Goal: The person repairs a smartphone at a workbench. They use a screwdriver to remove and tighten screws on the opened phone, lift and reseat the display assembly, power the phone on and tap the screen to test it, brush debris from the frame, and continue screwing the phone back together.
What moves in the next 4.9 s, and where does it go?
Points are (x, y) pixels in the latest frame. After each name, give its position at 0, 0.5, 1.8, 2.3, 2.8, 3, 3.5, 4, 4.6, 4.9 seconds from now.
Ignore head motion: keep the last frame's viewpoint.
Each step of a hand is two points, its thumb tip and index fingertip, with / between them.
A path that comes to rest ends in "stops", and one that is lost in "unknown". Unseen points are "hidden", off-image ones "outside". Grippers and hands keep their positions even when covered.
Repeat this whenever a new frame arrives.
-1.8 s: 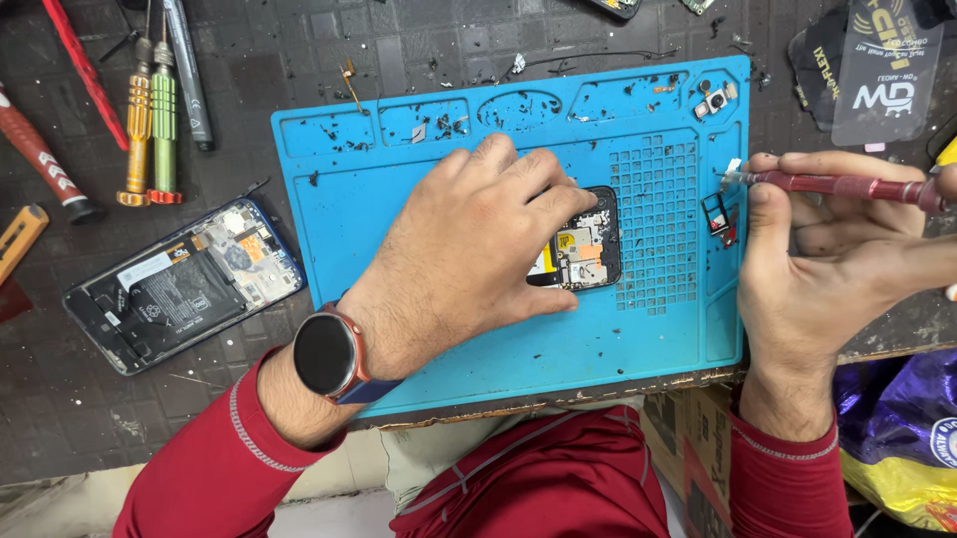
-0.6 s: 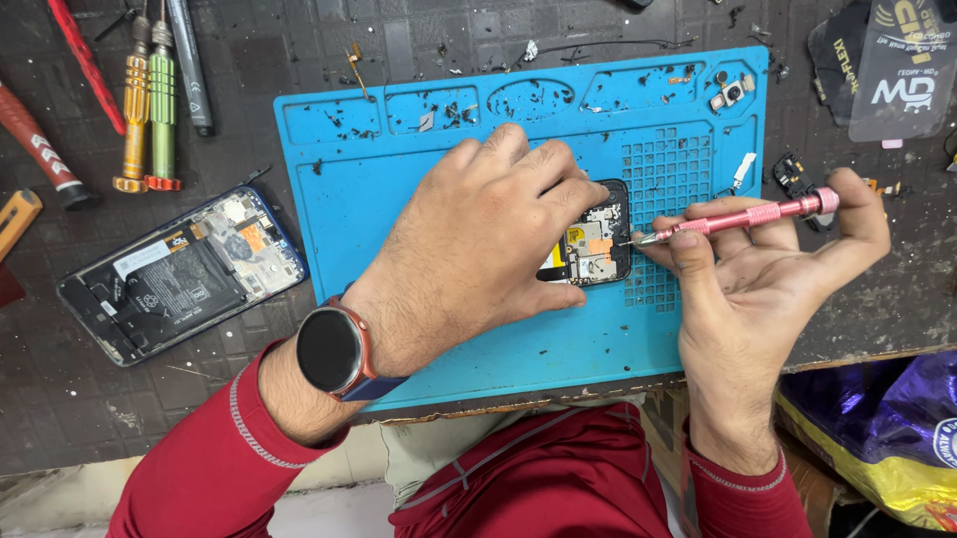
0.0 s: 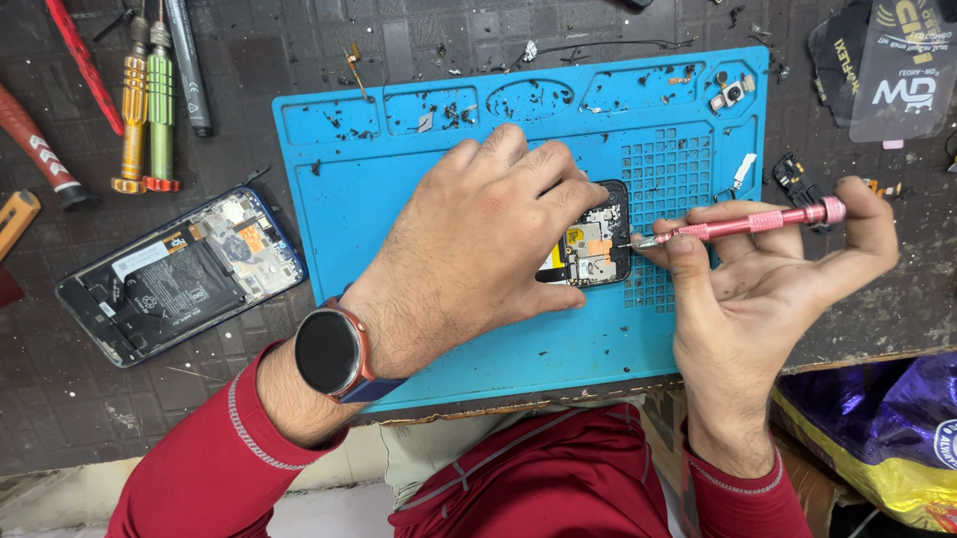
pink precision screwdriver: (736, 226) (679, 275) (688, 272) (690, 274) (687, 280) (689, 278) (755, 260) (660, 201) (659, 196) (666, 196)
left hand: (569, 300)/(591, 198) (571, 300)/(592, 196) (572, 304)/(584, 159) (562, 310)/(565, 208) (563, 309)/(556, 206) (563, 307)/(550, 199) (555, 302)/(542, 193) (560, 305)/(560, 209) (576, 291)/(563, 211) (575, 234)/(580, 198)
right hand: (677, 233)/(833, 197) (653, 270)/(751, 279) (652, 277)/(782, 286) (659, 265)/(772, 297) (657, 268)/(758, 290) (654, 270)/(766, 298) (701, 244)/(832, 253) (605, 230)/(621, 191) (604, 222)/(614, 200) (603, 220)/(624, 180)

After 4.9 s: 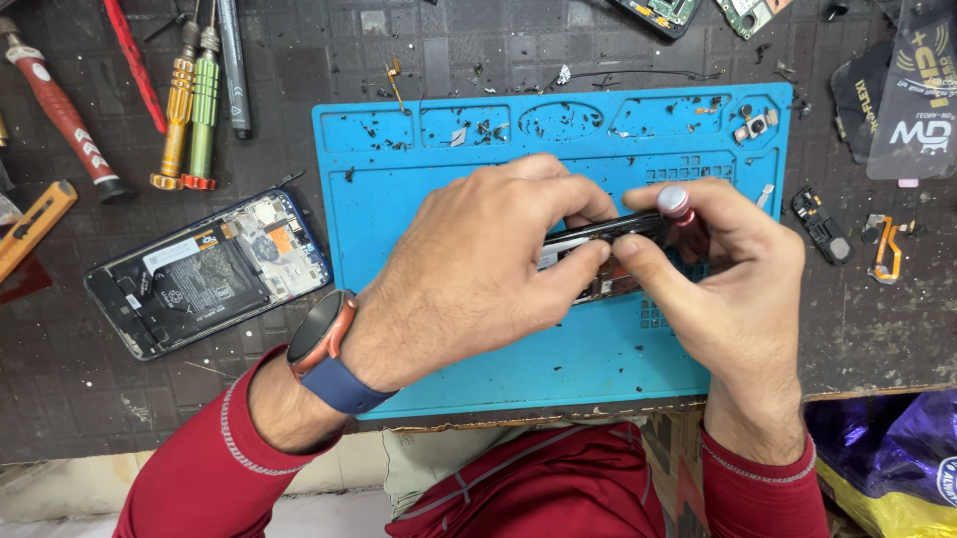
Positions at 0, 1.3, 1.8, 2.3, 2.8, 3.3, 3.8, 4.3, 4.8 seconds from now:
opened black smartphone with white-green battery: (559, 263) (617, 281) (619, 287) (619, 286) (617, 283) (613, 279) (604, 276) (598, 271) (594, 267)
pink precision screwdriver: (683, 218) (674, 179) (673, 185) (675, 183) (675, 177) (679, 173) (791, 175) (945, 219) (934, 253)
left hand: (594, 251)/(600, 216) (595, 236)/(607, 212) (590, 241)/(598, 211) (597, 226)/(598, 210) (599, 236)/(602, 207) (597, 235)/(601, 200) (584, 240)/(600, 206) (575, 241)/(591, 195) (571, 233)/(613, 189)
right hand: (620, 238)/(642, 201) (644, 238)/(660, 185) (645, 246)/(661, 191) (645, 248)/(664, 191) (645, 241)/(661, 184) (678, 217)/(671, 173) (802, 196)/(790, 153) outside (947, 276)/(943, 245)

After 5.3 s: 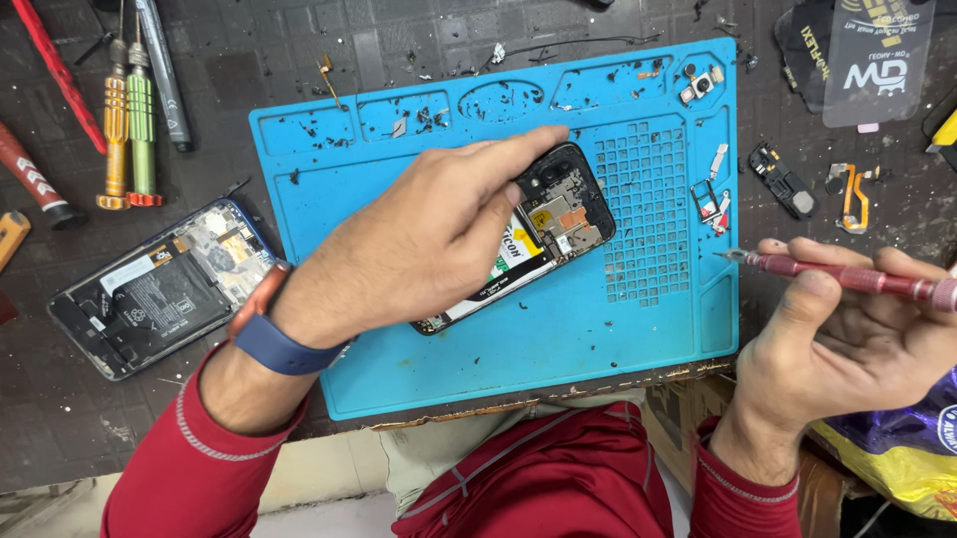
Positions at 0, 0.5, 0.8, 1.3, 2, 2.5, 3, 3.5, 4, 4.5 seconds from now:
opened black smartphone with white-green battery: (516, 247) (528, 264) stops
pink precision screwdriver: (845, 276) (836, 277) (724, 241) (693, 233) (694, 243) (633, 232) (642, 234) (628, 225) (645, 231) (636, 247)
left hand: (508, 198)/(549, 133) (534, 314)/(576, 186) (533, 320)/(576, 182) (537, 326)/(574, 201) stops
right hand: (813, 277)/(882, 267) (827, 269)/(901, 264) (703, 235)/(803, 218) (646, 230)/(749, 218) (638, 229)/(738, 234) (593, 245)/(673, 185) (623, 250)/(709, 225) (621, 243)/(693, 215) (626, 255)/(727, 222) (609, 266)/(674, 248)

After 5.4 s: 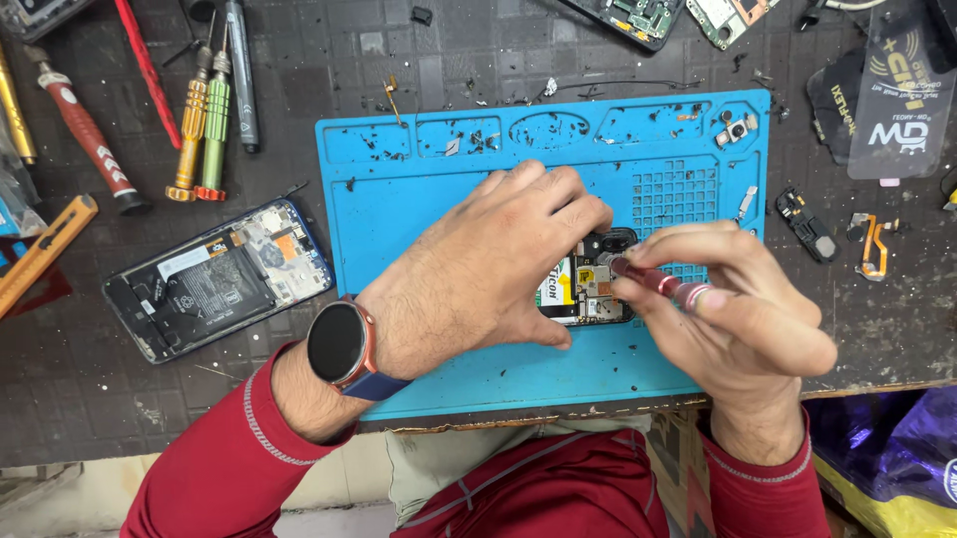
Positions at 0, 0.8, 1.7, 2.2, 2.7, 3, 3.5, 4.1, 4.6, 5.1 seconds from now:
pink precision screwdriver: (658, 281) (646, 297) (822, 256) (837, 271) (718, 200) (714, 204) (715, 217) stops
left hand: (559, 342)/(599, 227) (555, 345)/(597, 233) (549, 338)/(593, 226) (550, 342)/(589, 228) (555, 342)/(578, 222) (555, 344)/(577, 224) (557, 343)/(578, 224) (554, 343)/(596, 239) (554, 344)/(586, 243) (553, 343)/(581, 234)
right hand: (609, 274)/(715, 284) (599, 285)/(667, 301) (770, 259)/(904, 285) (768, 262)/(905, 271) (660, 213)/(783, 139) (657, 215)/(787, 151) (640, 222)/(784, 173) (639, 223)/(778, 175) (652, 229)/(781, 183) (644, 224)/(779, 181)

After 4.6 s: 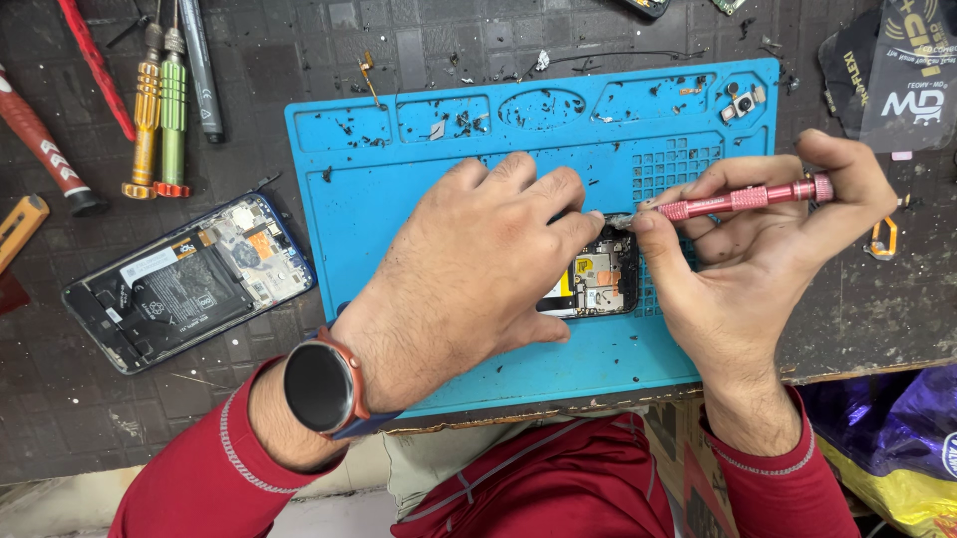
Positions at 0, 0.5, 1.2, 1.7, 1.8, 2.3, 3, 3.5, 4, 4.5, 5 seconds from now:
pink precision screwdriver: (722, 203) (719, 202) (658, 234) (659, 229) (656, 235) (650, 226) (663, 236) (659, 232) (652, 235) (653, 240) (849, 176)
left hand: (552, 336)/(583, 230) (551, 335)/(578, 221) (555, 336)/(561, 218) (554, 334)/(558, 217) (555, 334)/(559, 217) (551, 335)/(552, 216) (553, 332)/(554, 218) (552, 333)/(556, 217) stops
right hand: (651, 213)/(789, 161) (643, 207)/(787, 160) (620, 241)/(699, 231) (648, 244)/(714, 229) (633, 238)/(703, 235) (638, 240)/(709, 225) (625, 240)/(698, 245) (632, 248)/(702, 243) (642, 224)/(695, 247) (617, 240)/(692, 244) (838, 183)/(868, 165)

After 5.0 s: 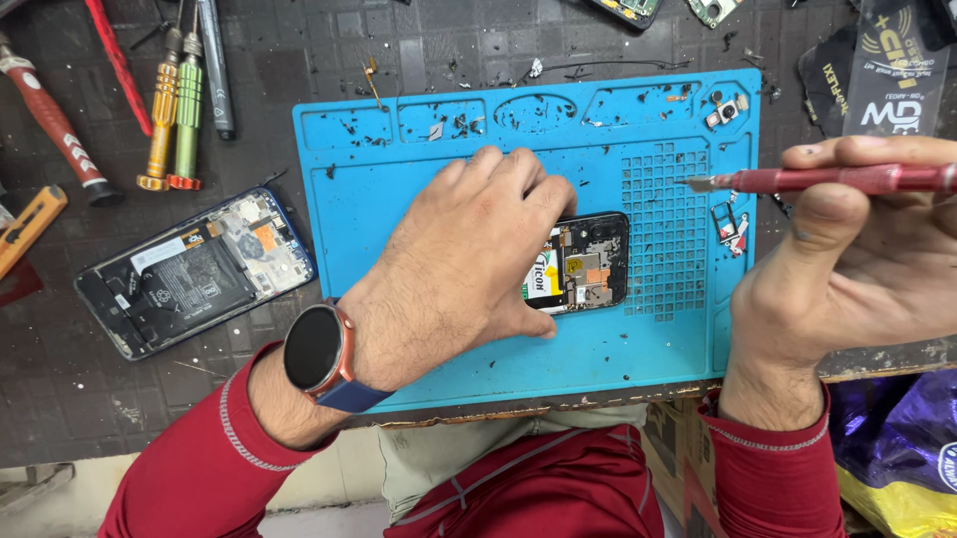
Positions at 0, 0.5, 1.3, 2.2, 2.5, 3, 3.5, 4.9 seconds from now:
opened black smartphone with white-green battery: (541, 273) (540, 278) (549, 217) (530, 189) (542, 209) (584, 192) (544, 205) (555, 221)
pink precision screwdriver: (830, 179) (856, 172) (915, 194) (558, 348) (582, 340) (680, 297) (637, 301) (628, 373)
left hand: (540, 326)/(554, 213) (545, 322)/(547, 219) (578, 200)/(592, 130) (509, 141)/(546, 121) (501, 146)/(552, 163) (586, 167)/(562, 136) (545, 148)/(587, 146) (551, 154)/(622, 156)
right hand: (818, 184)/(849, 170) (933, 184)/(884, 172) outside/(917, 196) (554, 292)/(539, 249) (576, 286)/(580, 241) (617, 285)/(680, 200) (586, 275)/(643, 183) (614, 311)/(585, 281)

